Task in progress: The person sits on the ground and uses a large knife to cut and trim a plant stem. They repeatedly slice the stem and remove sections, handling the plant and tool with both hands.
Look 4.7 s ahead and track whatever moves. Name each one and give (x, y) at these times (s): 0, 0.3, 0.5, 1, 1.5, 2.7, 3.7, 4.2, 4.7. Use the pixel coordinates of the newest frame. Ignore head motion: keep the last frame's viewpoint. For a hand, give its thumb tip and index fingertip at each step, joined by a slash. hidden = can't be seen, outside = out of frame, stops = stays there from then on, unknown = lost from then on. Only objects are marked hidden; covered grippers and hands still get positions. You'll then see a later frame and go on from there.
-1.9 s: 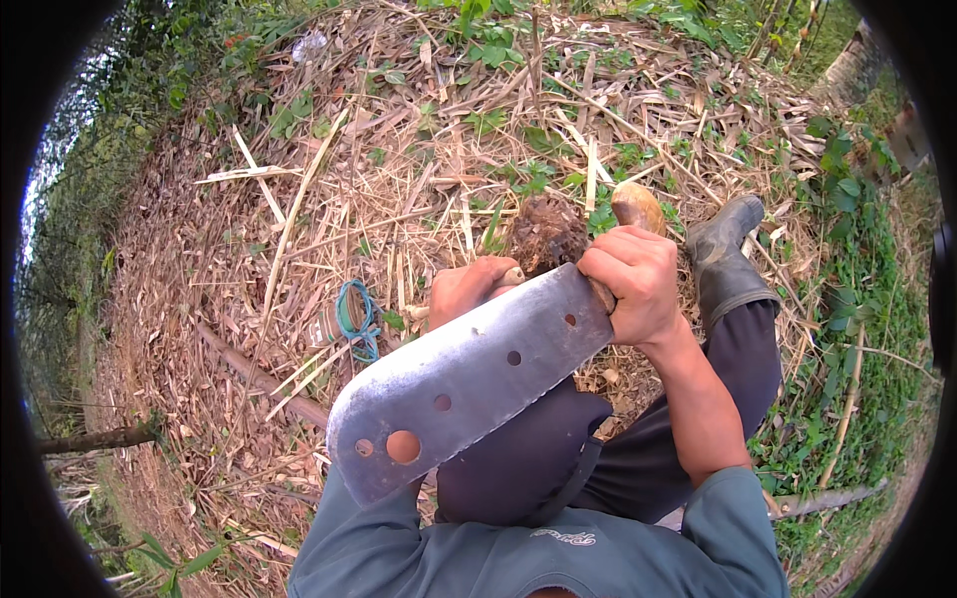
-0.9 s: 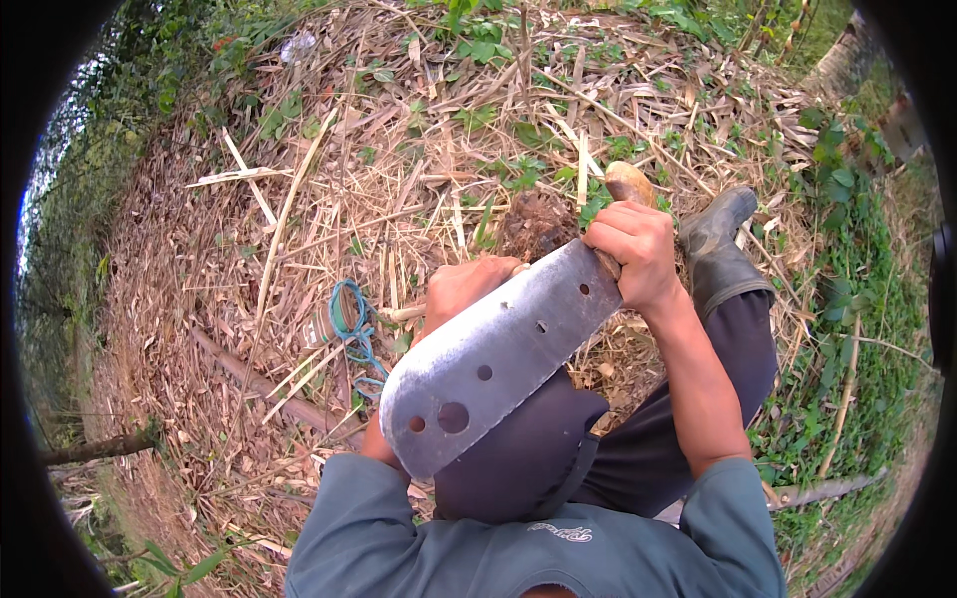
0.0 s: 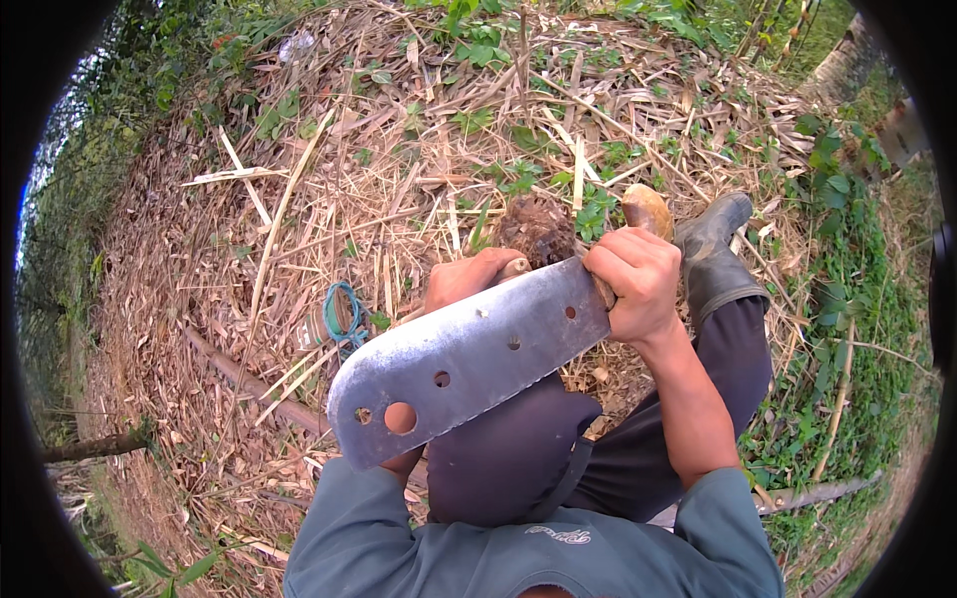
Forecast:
large knife with perforated blade: (493, 338) (491, 334) (490, 332) (507, 331) (502, 289) (509, 368) (505, 350) (537, 322) (512, 314)
left hand: (525, 284)/(518, 260) (517, 287)/(515, 266) (518, 289)/(517, 263) (525, 286)/(515, 264) (518, 285)/(511, 268) (535, 286)/(527, 279) (541, 286)/(532, 275) (542, 294)/(532, 282) (527, 289)/(526, 265)
right hand: (587, 279)/(598, 269) (589, 277)/(598, 269) (591, 274)/(599, 268) (591, 265)/(598, 260) (592, 260)/(618, 257) (591, 294)/(604, 282) (593, 294)/(611, 279) (614, 265)/(620, 255) (601, 269)/(621, 261)

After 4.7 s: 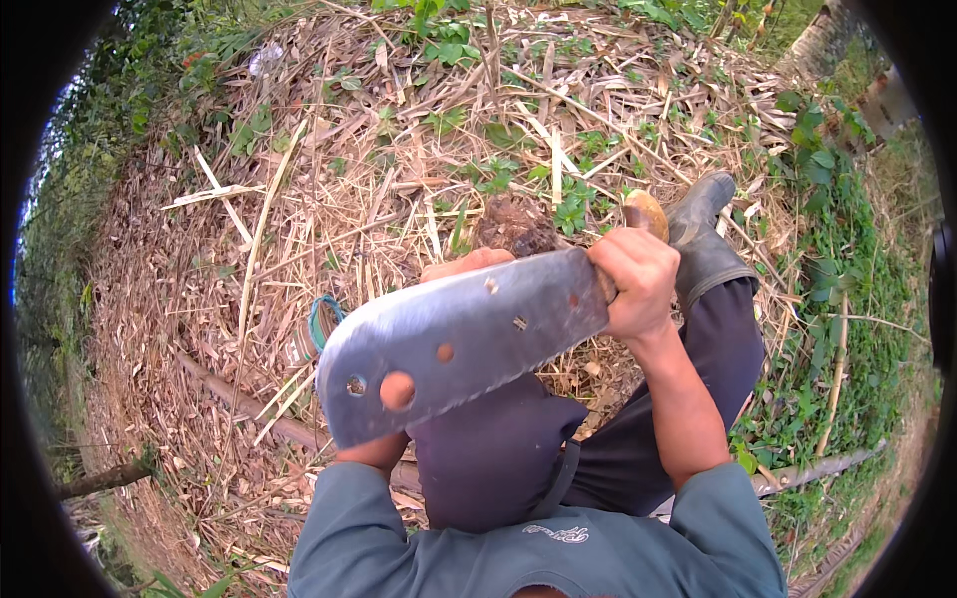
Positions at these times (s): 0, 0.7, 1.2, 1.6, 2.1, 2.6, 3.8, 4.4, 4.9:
large knife with perforated blade: (490, 321) (485, 342) (532, 196) (482, 345) (487, 360) (491, 359) (604, 156) (512, 275) (491, 340)
thin pale plant stem: (459, 294) (463, 291) (452, 304) (469, 286) (468, 285) (469, 286) (467, 285) (477, 285) (484, 284)
left hand: (504, 295)/(502, 269) (520, 289)/(518, 268) (509, 309)/(495, 293) (518, 288)/(509, 292) (529, 290)/(518, 274) (526, 289)/(517, 273) (469, 289)/(481, 287) (519, 267)/(505, 271) (534, 287)/(529, 275)
right hand: (580, 268)/(600, 258) (582, 283)/(594, 273) (620, 222)/(630, 215) (580, 285)/(598, 273) (581, 297)/(595, 283) (577, 300)/(597, 283) (623, 228)/(631, 234) (578, 262)/(607, 252) (575, 292)/(594, 279)

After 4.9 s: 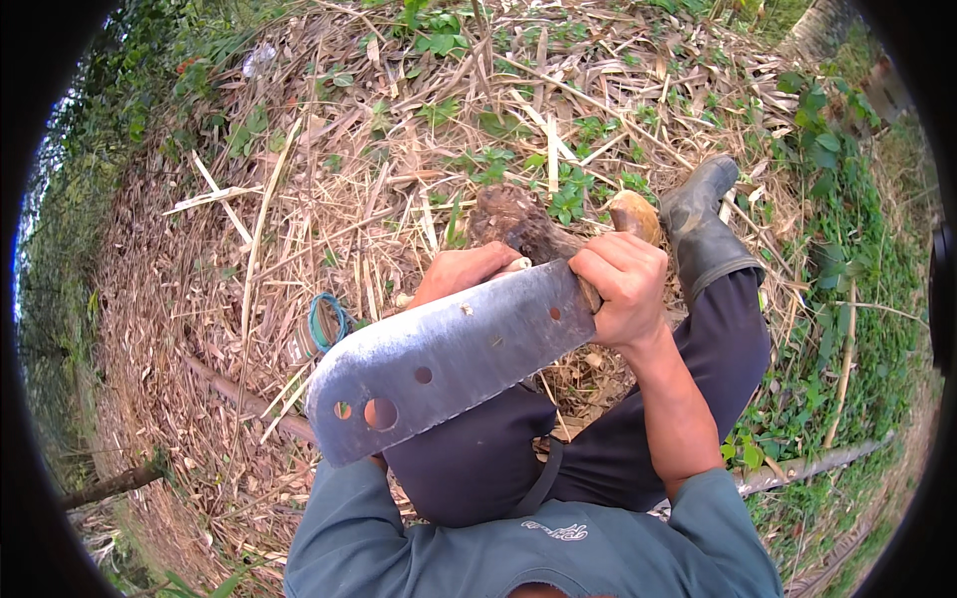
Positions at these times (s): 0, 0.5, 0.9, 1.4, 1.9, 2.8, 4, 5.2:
large knife with perforated blade: (478, 338) (505, 361) (661, 135) (486, 316) (487, 328) (480, 345) (516, 225) (513, 255)
left hand: (523, 282)/(518, 270) (529, 292)/(524, 278) (541, 282)/(529, 270) (515, 289)/(508, 268) (522, 290)/(514, 267) (529, 296)/(521, 268) (452, 243)/(448, 211) (544, 307)/(533, 284)
right hand: (564, 287)/(584, 273) (569, 303)/(591, 280) (664, 188)/(670, 201) (549, 284)/(591, 266) (571, 284)/(590, 272) (558, 290)/(586, 268) (560, 253)/(586, 245) (587, 243)/(609, 243)

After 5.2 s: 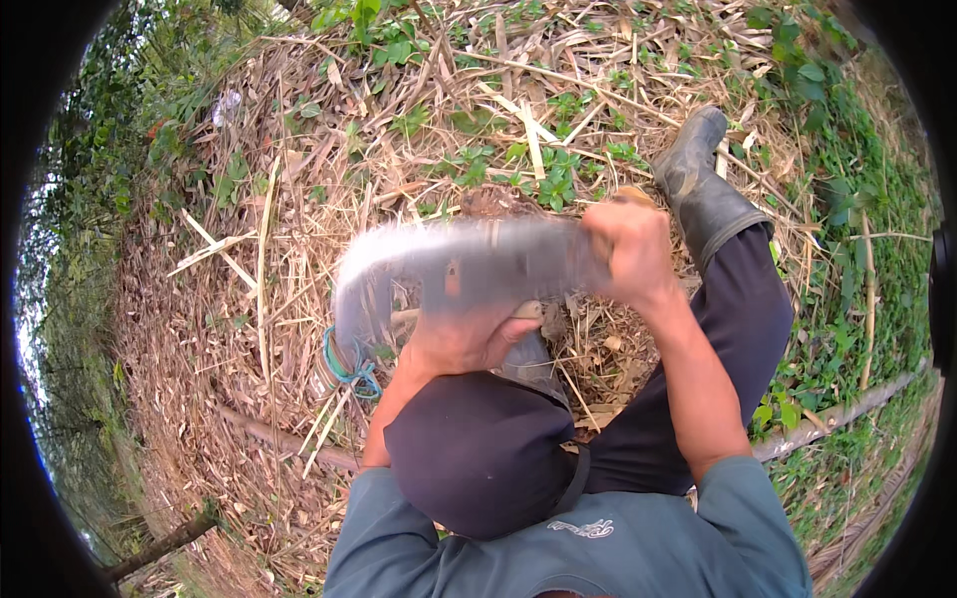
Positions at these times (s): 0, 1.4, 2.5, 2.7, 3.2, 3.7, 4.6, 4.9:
large knife with perforated blade: (501, 262) (570, 155) (520, 202) (507, 182) (520, 186) (513, 120) (616, 56) (545, 184)
thin pale plant stem: (464, 314) (426, 237) (422, 262) (423, 266) (433, 271) (451, 255) (456, 258) (461, 260)
left hand: (539, 314)/(522, 292) (321, 263)/(329, 269) (445, 258)/(430, 259) (449, 260)/(433, 260) (460, 261)/(445, 258) (455, 249)/(461, 277) (466, 238)/(459, 278) (476, 250)/(474, 264)
right hand: (575, 234)/(599, 229) (578, 242)/(575, 247) (564, 262)/(578, 239) (553, 232)/(565, 210) (574, 240)/(594, 244) (567, 207)/(577, 219) (560, 181)/(562, 184) (570, 235)/(575, 251)

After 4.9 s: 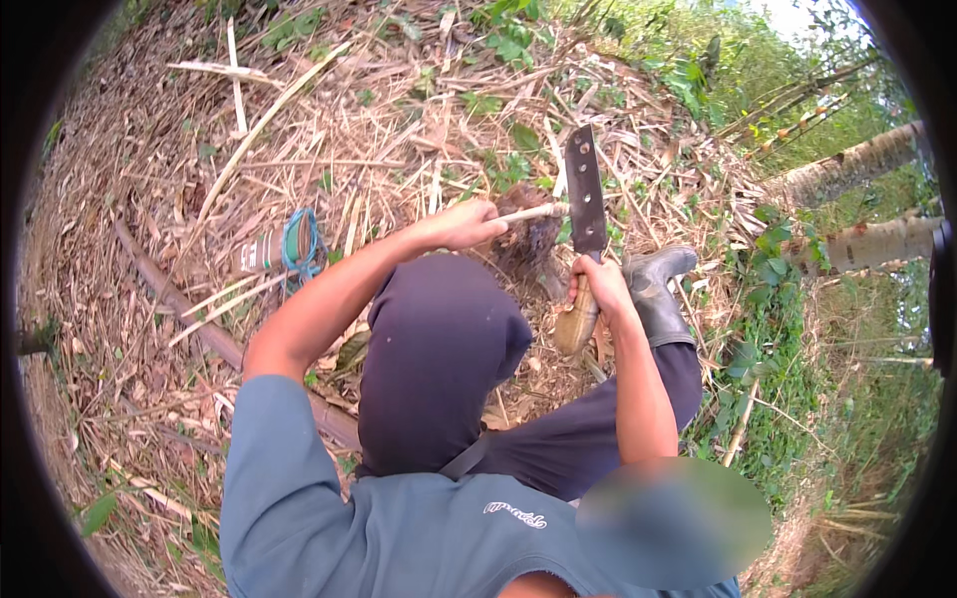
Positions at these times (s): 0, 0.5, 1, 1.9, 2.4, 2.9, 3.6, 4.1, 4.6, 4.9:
large knife with perforated blade: (586, 214) (579, 187) (569, 194) (566, 193) (569, 204) (550, 198) (550, 211) (605, 216) (568, 203) (560, 197)
thin pale plant stem: (486, 223) (488, 216) (495, 221) (500, 224) (499, 226) (496, 226) (508, 224) (505, 219) (504, 213) (514, 213)
left hand: (508, 223)/(489, 233) (519, 214)/(497, 226) (528, 216)/(513, 222) (535, 219)/(518, 225) (528, 226)/(506, 220) (517, 229)/(499, 219) (519, 223)/(497, 246) (523, 225)/(503, 217) (525, 216)/(505, 212) (535, 214)/(516, 212)
right hand: (579, 257)/(575, 270) (589, 253)/(606, 251) (588, 254)/(603, 253) (581, 250)/(593, 248) (575, 264)/(587, 259) (564, 267)/(579, 256) (557, 275)/(573, 270) (578, 266)/(579, 271) (584, 271)/(597, 260) (578, 265)/(593, 252)

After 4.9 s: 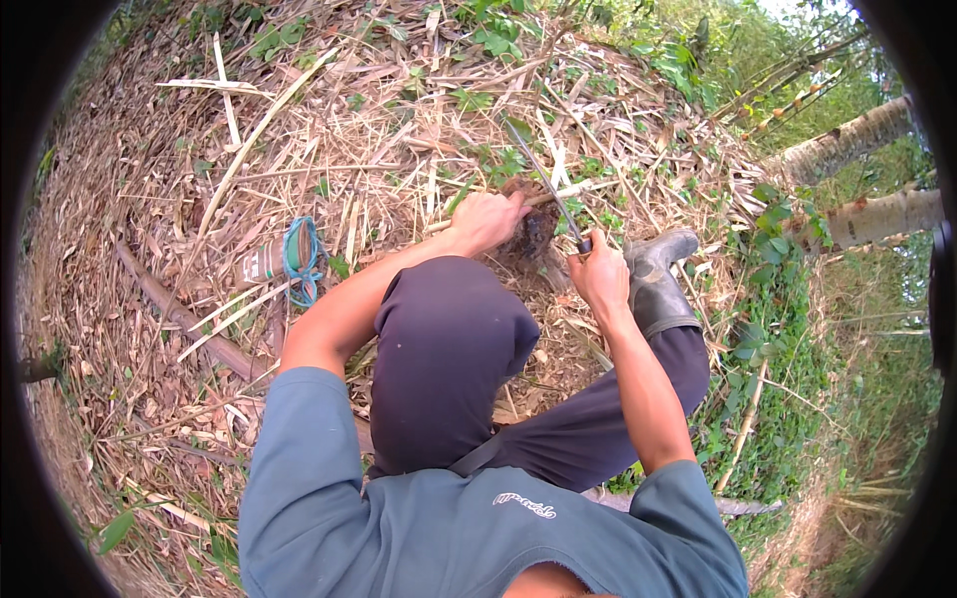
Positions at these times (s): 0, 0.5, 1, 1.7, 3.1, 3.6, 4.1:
large knife with perforated blade: (550, 191) (552, 199) (767, 98) (581, 199) (573, 177) (556, 190) (633, 247)
thin pale plant stem: (505, 211) (505, 215) (510, 213) (514, 205) (497, 213) (464, 200) (424, 189)
left hand: (527, 210)/(507, 209) (520, 210)/(504, 223) (519, 208)/(510, 219) (520, 210)/(510, 204) (524, 209)/(502, 221) (469, 179)/(482, 194) (410, 176)/(413, 176)
right hand: (573, 258)/(588, 244) (576, 256)/(586, 241) (649, 141)/(657, 135) (588, 261)/(593, 265) (588, 248)/(596, 245) (572, 252)/(578, 248) (606, 273)/(605, 282)

